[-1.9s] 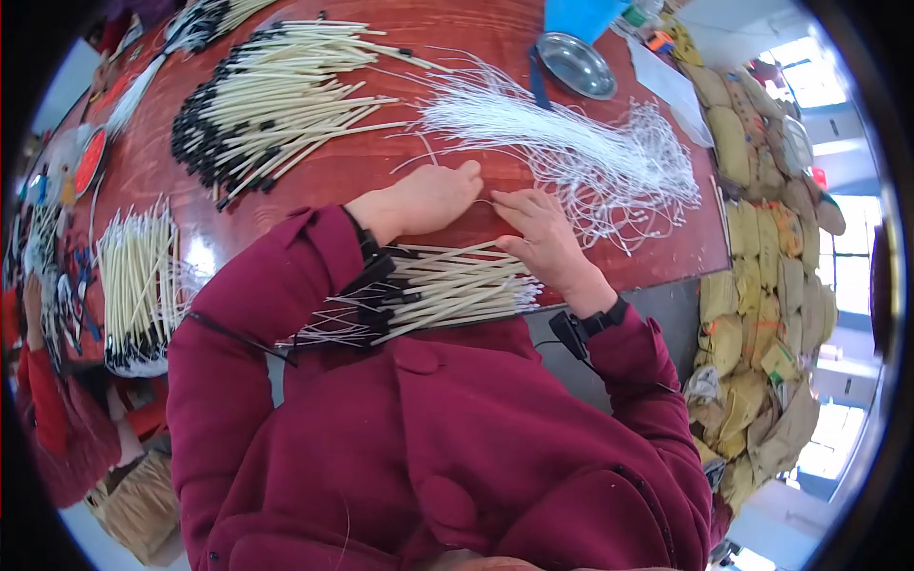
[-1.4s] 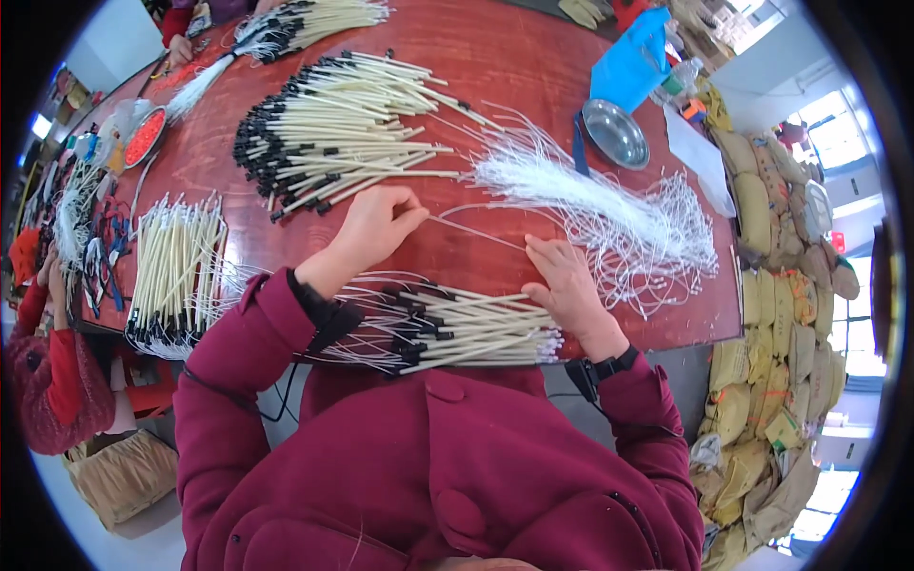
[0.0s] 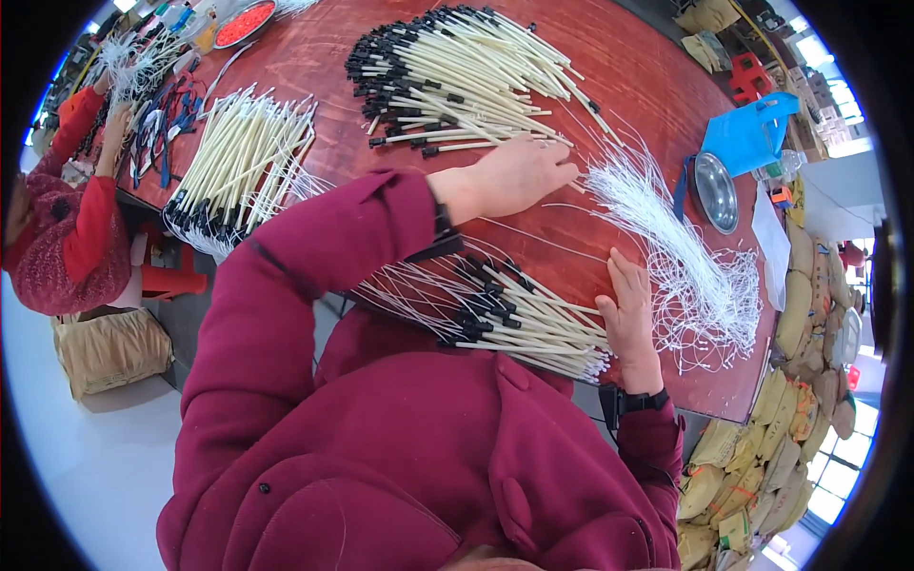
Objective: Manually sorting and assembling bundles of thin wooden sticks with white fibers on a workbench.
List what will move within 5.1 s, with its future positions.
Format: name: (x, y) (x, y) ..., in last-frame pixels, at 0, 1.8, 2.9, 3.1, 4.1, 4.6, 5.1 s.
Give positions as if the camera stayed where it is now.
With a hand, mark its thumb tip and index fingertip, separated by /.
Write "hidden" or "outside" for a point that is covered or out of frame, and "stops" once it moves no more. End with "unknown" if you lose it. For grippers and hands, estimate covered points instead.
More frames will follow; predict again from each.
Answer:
thin white string: (543, 238) (520, 224) (522, 220) (521, 221) (591, 251) (516, 236) (401, 220)
cream stick with black tip: (521, 166) (356, 201) (357, 197) (357, 196) (519, 220) (524, 226) (520, 285)
left hand: (547, 181)/(555, 176) (392, 200)/(400, 193) unknown
right hand: (593, 294)/(612, 260) (589, 291)/(612, 259) (589, 290)/(612, 257) (589, 290)/(611, 258) (586, 285)/(606, 241) (554, 266)/(560, 243) (575, 314)/(584, 306)

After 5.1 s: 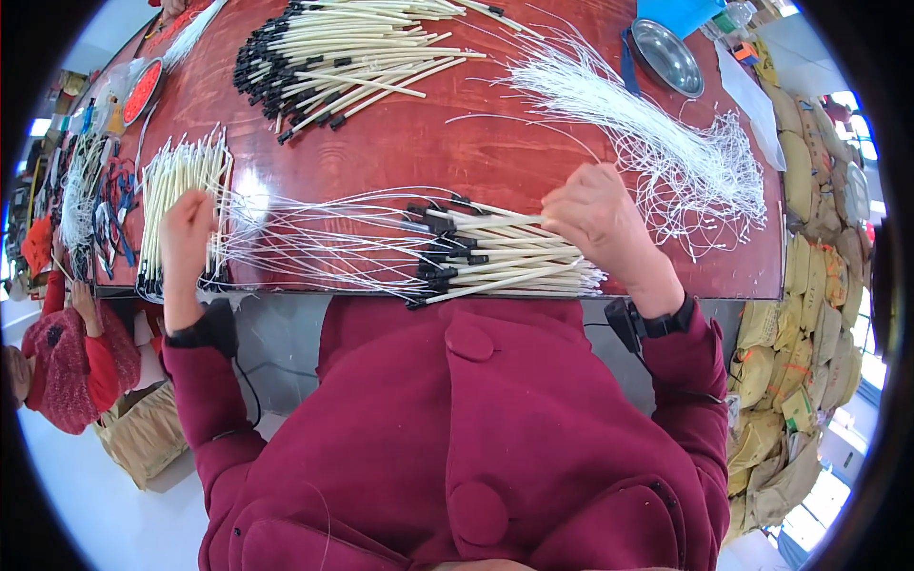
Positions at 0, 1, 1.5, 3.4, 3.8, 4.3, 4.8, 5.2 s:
cream stick with black tip: (483, 217) (520, 221) (520, 221) hidden hidden hidden hidden hidden
thin white string: (528, 123) (513, 133) (494, 143) (476, 147) (482, 151) (537, 146) (422, 118) (325, 109)
cream stick with black tip: (366, 83) (366, 83) (366, 83) (306, 185) (312, 180) (435, 133) (448, 135) (464, 136)
left hand: (208, 203)/(209, 206) (424, 141)/(419, 136) (402, 150)/(399, 146) (354, 168)/(359, 159) (364, 163)/(367, 156) (506, 169)/(508, 160) (377, 125)/(369, 114) (245, 97)/(245, 88)
right hand: (544, 228)/(552, 217) (597, 184)/(603, 146) (566, 189)/(579, 141) (564, 187)/(577, 147) (567, 187)/(578, 149) (531, 200)/(542, 138) (512, 163)/(510, 130) (538, 152)/(542, 149)

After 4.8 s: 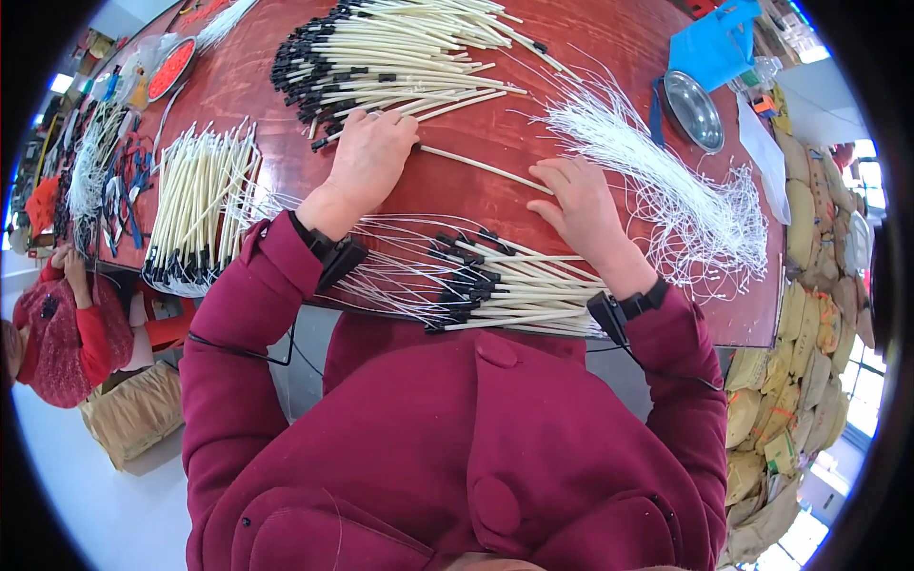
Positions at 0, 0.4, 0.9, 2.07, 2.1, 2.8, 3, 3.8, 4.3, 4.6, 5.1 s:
thin white string: (460, 145) (364, 120) (352, 215) hidden hidden hidden hidden hidden hidden hidden hidden
cream stick with black tip: (483, 166) (499, 169) (536, 253) (544, 257) (544, 257) (544, 257) (544, 257) (544, 257) (544, 257) (544, 257) hidden
thin white string: hidden hidden (587, 205) (589, 218) (586, 216) (535, 213) (532, 211) (524, 193) (513, 194) stops
left hand: (414, 144)/(408, 132) (289, 94)/(289, 85) (238, 177)/(233, 160) (575, 204)/(570, 196) (573, 202)/(567, 194) (434, 174)/(426, 175) (436, 177)/(428, 178) (450, 175)/(440, 178) (440, 177)/(425, 178) (419, 151)/(407, 146) (485, 108)/(485, 100)
right hand: (540, 201)/(543, 169) (567, 194)/(571, 193) (603, 276)/(610, 271) (591, 270)/(606, 229) (591, 270)/(606, 229) (630, 243)/(642, 207) (602, 251)/(607, 205) (587, 260)/(597, 211) (587, 253)/(590, 211) stops

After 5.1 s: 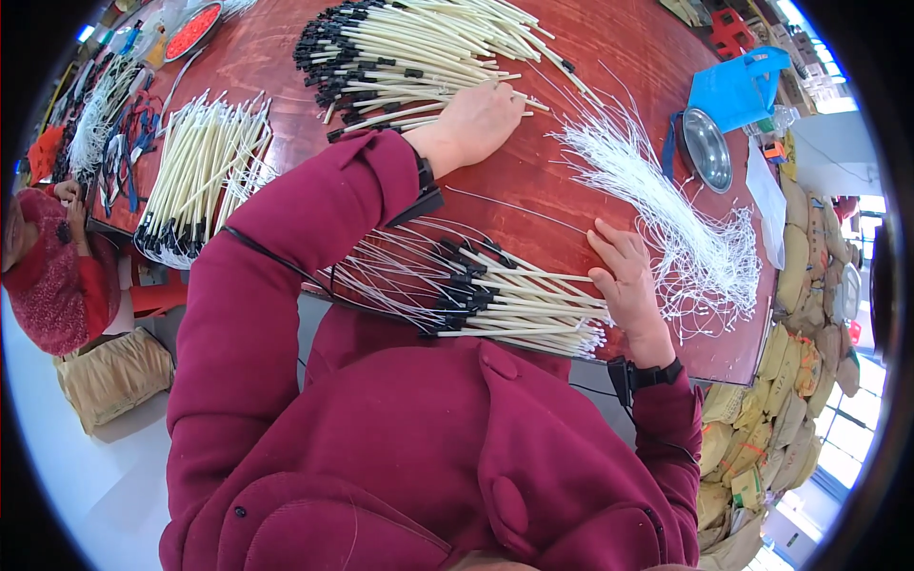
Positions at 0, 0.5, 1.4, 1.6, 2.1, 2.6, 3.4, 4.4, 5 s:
thin white string: (517, 208) (531, 208) (516, 198) (519, 199) (523, 192) (524, 191) (550, 208) (574, 233) (572, 219)
cream stick with black tip: (460, 111) (461, 145) (362, 160) (364, 157) (368, 157) (368, 155) (437, 164) (491, 186) (498, 188)
left hand: (503, 118)/(505, 110) (496, 156)/(504, 148) (396, 170)/(409, 162) (397, 170)/(408, 165) (404, 169)/(416, 162) (401, 165)/(413, 160) (479, 187)/(485, 182) (501, 199)/(509, 195) (513, 204)/(523, 200)
right hand: (587, 273)/(594, 235) (583, 272)/(594, 234) (582, 270)/(593, 234) (581, 271)/(592, 234) (579, 271)/(592, 233) (575, 272)/(591, 234) (580, 270)/(587, 233) (570, 276)/(587, 220) (558, 275)/(575, 223)

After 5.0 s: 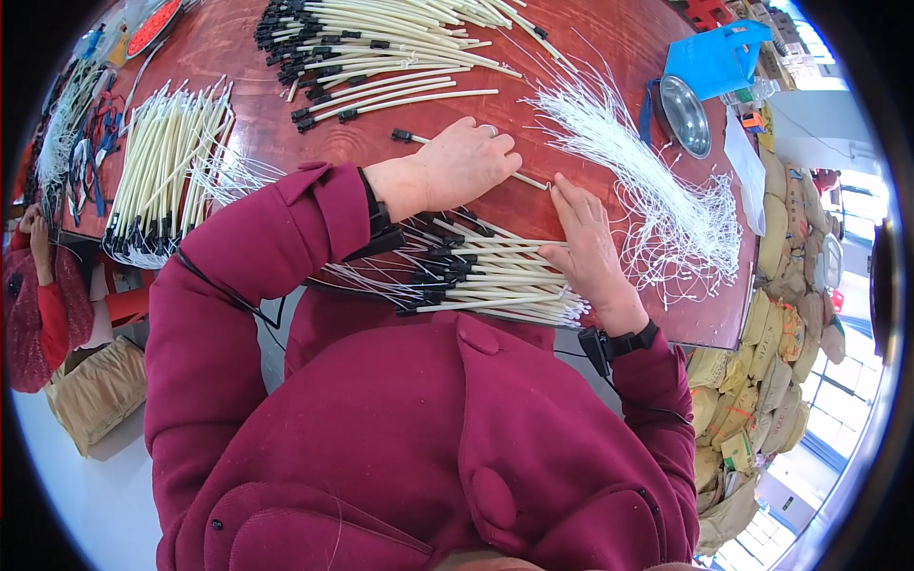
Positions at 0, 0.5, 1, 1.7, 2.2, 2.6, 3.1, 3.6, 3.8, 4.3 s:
thin white string: (550, 186) (567, 199) (566, 207) (565, 220) hidden hidden hidden (353, 190) (339, 191) (326, 189)
cream stick with black tip: (471, 157) (472, 156) (471, 161) (474, 172) (475, 174) (486, 183) (491, 182) (517, 231) (497, 225) (523, 239)
left hand: (487, 172)/(498, 169) (479, 169)/(491, 161) (481, 178)/(492, 168) (489, 187)/(497, 178) (494, 189)/(498, 182) (512, 203)/(521, 191) (410, 170)/(402, 161) (255, 176)/(258, 153) (403, 247)/(418, 228) (182, 197)/(185, 210)
right hand: (537, 244)/(553, 190) (557, 215)/(572, 193) (556, 215)/(558, 206) (552, 218)/(554, 202) (551, 226)/(557, 213) (543, 220)/(547, 211) (557, 221)/(560, 217) (582, 255)/(581, 246) (578, 252)/(578, 242) (603, 275)/(601, 262)

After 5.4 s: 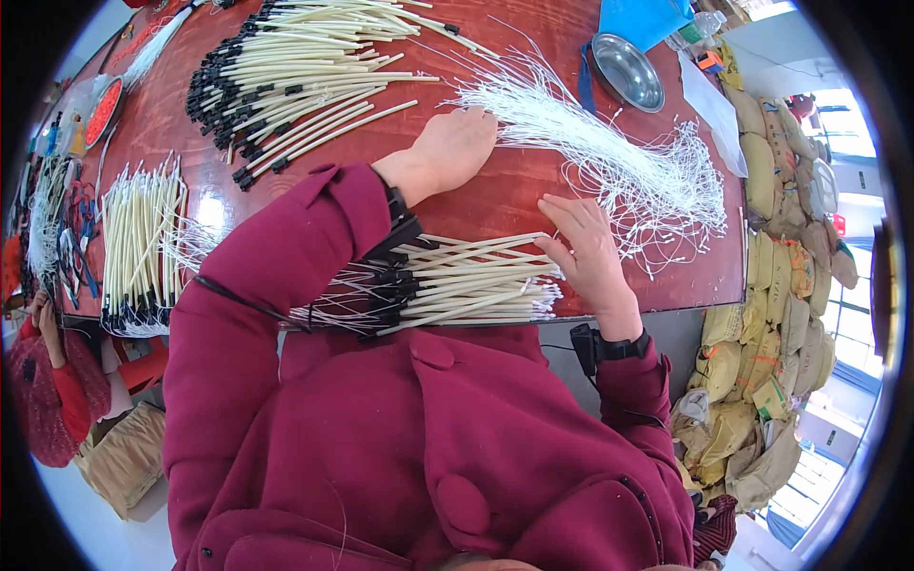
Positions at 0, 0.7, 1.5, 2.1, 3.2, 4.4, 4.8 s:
thin white string: hidden (443, 179) (425, 183) (438, 185) (412, 187) (424, 202) (428, 184)
cream stick with black tip: (344, 128) (344, 128) (344, 128) (340, 132) (244, 219) (256, 222) (270, 213)
left hand: (486, 144)/(482, 133) (351, 192)/(348, 191) (331, 191)/(321, 188) (392, 115)/(394, 109) (277, 208)/(283, 195) (292, 222)/(300, 212) (308, 208)/(318, 198)
right hand: (543, 241)/(545, 203) (532, 214)/(536, 169) (518, 226)/(524, 174) (518, 230)/(524, 177) (511, 227)/(523, 175) (502, 224)/(523, 174) (500, 222)/(522, 173)

